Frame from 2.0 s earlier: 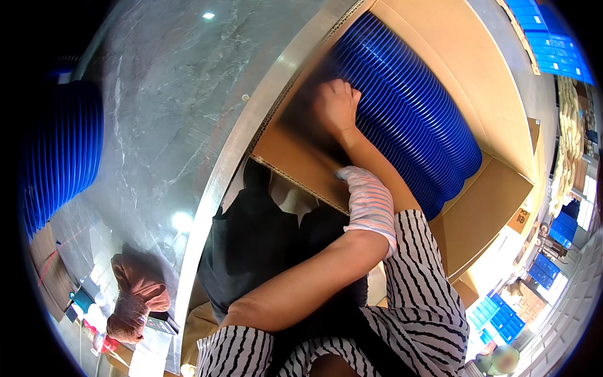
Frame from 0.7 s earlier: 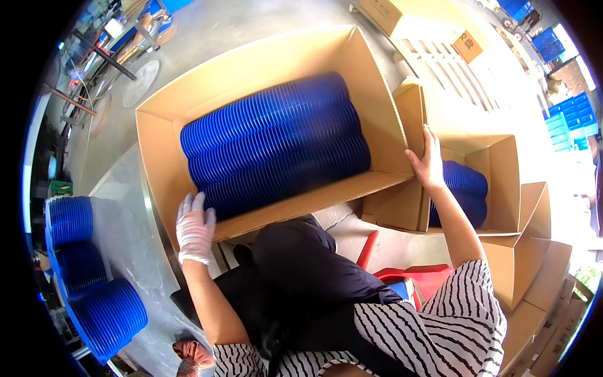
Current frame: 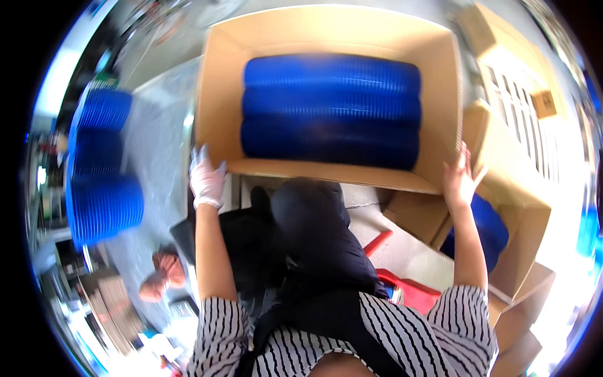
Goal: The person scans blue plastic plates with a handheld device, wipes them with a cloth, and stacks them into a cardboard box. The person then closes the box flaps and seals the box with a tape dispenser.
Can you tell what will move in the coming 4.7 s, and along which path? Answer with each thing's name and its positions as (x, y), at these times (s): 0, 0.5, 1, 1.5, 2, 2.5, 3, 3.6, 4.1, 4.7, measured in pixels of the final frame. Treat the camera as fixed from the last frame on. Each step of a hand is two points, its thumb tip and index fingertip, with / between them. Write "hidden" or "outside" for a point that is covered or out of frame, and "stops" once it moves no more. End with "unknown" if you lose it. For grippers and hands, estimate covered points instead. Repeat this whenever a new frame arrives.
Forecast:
large cardboard box: (328, 104) (314, 110) (314, 98) (323, 108) (359, 103) (342, 63) (326, 64) (324, 76) (329, 78) (338, 99)
left hand: (222, 162)/(204, 144) (226, 162)/(213, 139) (218, 146)/(211, 138) (279, 159)/(275, 151) (281, 151)/(273, 148) (291, 109)/(298, 110) (287, 111)/(283, 117) (277, 125)/(275, 121) (281, 125)/(279, 121) (296, 142)/(298, 138)
right hand: (447, 165)/(464, 143) (440, 162)/(458, 138) (387, 161)/(395, 131) (379, 181)/(376, 157) (415, 144)/(413, 130) outside outside outside outside outside

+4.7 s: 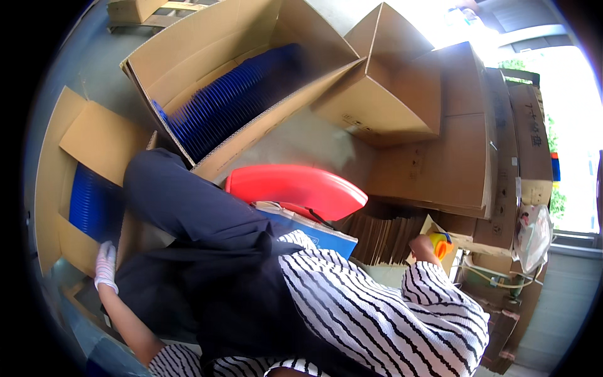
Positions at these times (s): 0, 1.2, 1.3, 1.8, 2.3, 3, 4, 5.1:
large cardboard box: (92, 193) (74, 189) (81, 192) (90, 190) (92, 186) (44, 236) stops
flat cardboard sheet: (438, 250) (421, 247) (423, 248) (413, 221) (417, 166) (83, 171) (67, 257) (99, 210)
blue and orange tape dispenser: (440, 245) (421, 229) (423, 230) (413, 195) (425, 143) (41, 237) (56, 172) (84, 176)
left hand: (111, 245)/(111, 240) (101, 242)/(104, 237) (104, 245)/(105, 241) (116, 239)/(115, 234) (123, 235)/(120, 230) (60, 257)/(72, 217) (86, 293)/(83, 279) (119, 242)/(114, 240)
right hand: (413, 246)/(415, 247) (403, 235)/(398, 228) (406, 237)/(402, 229) (396, 212)/(393, 206) (401, 151)/(397, 141) (143, 183)/(134, 165) (67, 125)/(71, 136) (105, 155)/(115, 154)

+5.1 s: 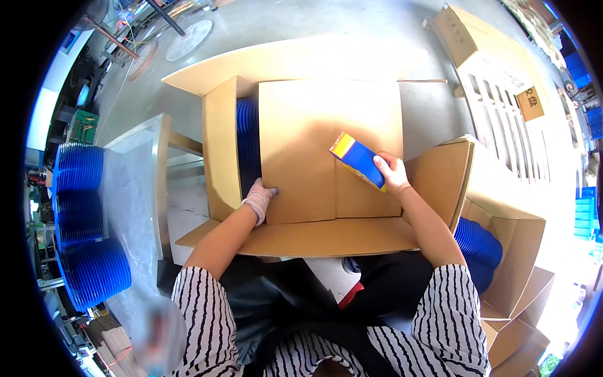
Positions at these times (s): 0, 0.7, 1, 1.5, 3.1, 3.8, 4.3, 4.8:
blue and orange tape dispenser: (360, 161) (358, 161) (359, 161) (353, 162) (378, 159) (371, 159) stops
left hand: (279, 190)/(275, 179) (270, 190)/(261, 179) (278, 189)/(267, 161) (282, 161)/(248, 149) (240, 149)/(238, 157) (249, 158)/(235, 145) (272, 220)/(282, 189) (284, 216)/(294, 183)
right hand: (372, 157)/(371, 162) (372, 156)/(369, 161) (374, 156)/(371, 160) (371, 159)/(372, 166) (379, 167)/(392, 153) (369, 163)/(386, 154) (365, 161)/(383, 154) (366, 160)/(382, 151)

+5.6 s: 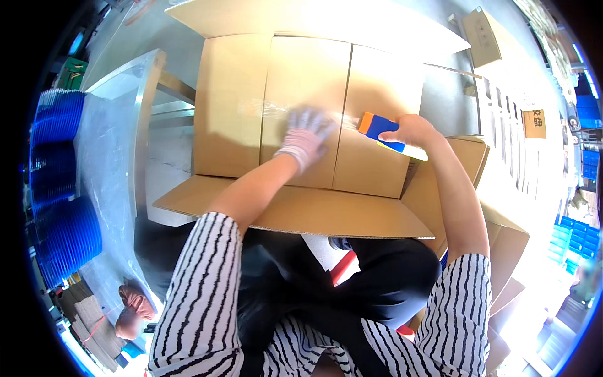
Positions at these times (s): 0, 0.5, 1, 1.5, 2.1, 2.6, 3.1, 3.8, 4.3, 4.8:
large cardboard box: (306, 115) (306, 115) (306, 115) (290, 110) (283, 133) (284, 111) (292, 107) (300, 107) (275, 115) (277, 113)
blue and orange tape dispenser: (384, 133) (397, 142) (385, 125) outside (367, 79) (371, 79) (289, 106) (290, 117) (279, 134) (279, 131)
left hand: (326, 149)/(325, 120) (353, 157)/(357, 128) (367, 155)/(366, 125) (350, 148)/(355, 125) (183, 191)/(179, 170) (230, 91)/(221, 75) (224, 89)/(216, 76) (272, 28)/(267, 36) (255, 50)/(251, 53) (254, 52)/(251, 51)
right hand: (380, 140)/(396, 130) (398, 157)/(408, 138) (360, 153)/(364, 140) outside (360, 112)/(373, 88) (382, 86)/(381, 75) (300, 93)/(306, 102) (305, 106)/(311, 108) (294, 127)/(302, 122) (288, 122)/(302, 120)

